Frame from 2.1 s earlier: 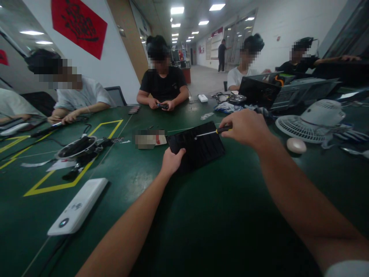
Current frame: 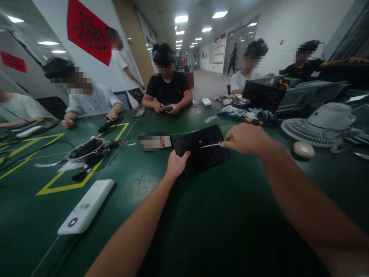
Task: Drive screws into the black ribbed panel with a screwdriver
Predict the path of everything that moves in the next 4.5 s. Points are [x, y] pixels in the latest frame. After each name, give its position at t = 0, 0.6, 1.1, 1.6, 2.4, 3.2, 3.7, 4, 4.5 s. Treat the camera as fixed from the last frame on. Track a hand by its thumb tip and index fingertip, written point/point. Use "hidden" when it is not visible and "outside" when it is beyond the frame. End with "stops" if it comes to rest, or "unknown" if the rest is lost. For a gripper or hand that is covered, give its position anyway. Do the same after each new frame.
yellow and black screwdriver: [221, 144] [223, 138] [223, 137] [222, 138] [222, 139] [226, 133] [223, 137] stops
right hand: [222, 143]/[225, 144] [225, 138]/[225, 136] [224, 138]/[225, 137] [226, 139]/[224, 137] [226, 140]/[224, 139] [229, 137]/[229, 134] [228, 138]/[224, 135] stops

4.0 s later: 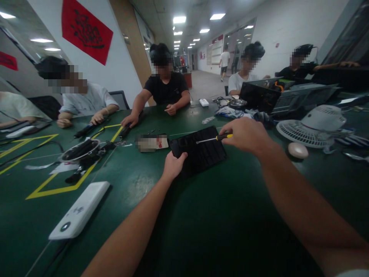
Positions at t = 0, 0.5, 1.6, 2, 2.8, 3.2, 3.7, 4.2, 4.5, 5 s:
yellow and black screwdriver: [220, 138] [220, 139] [220, 137] [220, 137] [216, 134] [216, 134] [216, 137] [219, 131] [218, 130] [217, 131]
right hand: [225, 138]/[220, 135] [223, 139]/[221, 137] [225, 138]/[220, 135] [223, 139]/[221, 136] [219, 136]/[218, 134] [218, 134]/[219, 134] [216, 135]/[223, 138] [222, 134]/[223, 131] stops

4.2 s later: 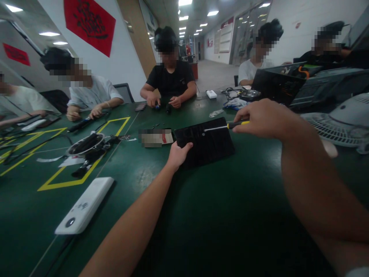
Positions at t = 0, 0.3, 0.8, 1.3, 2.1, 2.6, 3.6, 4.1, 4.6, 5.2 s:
right hand: [234, 129]/[234, 126] [233, 127]/[230, 123] [233, 128]/[227, 123] [232, 128]/[226, 123] [230, 127]/[226, 125] [228, 126]/[233, 129] [233, 127]/[235, 126] [227, 127]/[231, 127] [226, 129]/[232, 130] [231, 133]/[230, 129]

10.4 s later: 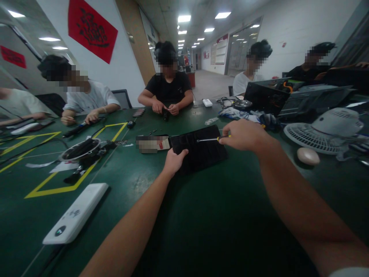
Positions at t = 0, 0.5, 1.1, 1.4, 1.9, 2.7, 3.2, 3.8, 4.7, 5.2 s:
right hand: [220, 139]/[224, 139] [221, 141]/[224, 137] [226, 136]/[224, 132] [226, 135]/[223, 132] [228, 135]/[223, 132] [226, 135]/[222, 132] [222, 136]/[221, 134] [224, 134]/[223, 132] [221, 136]/[224, 136] [218, 137]/[220, 135]

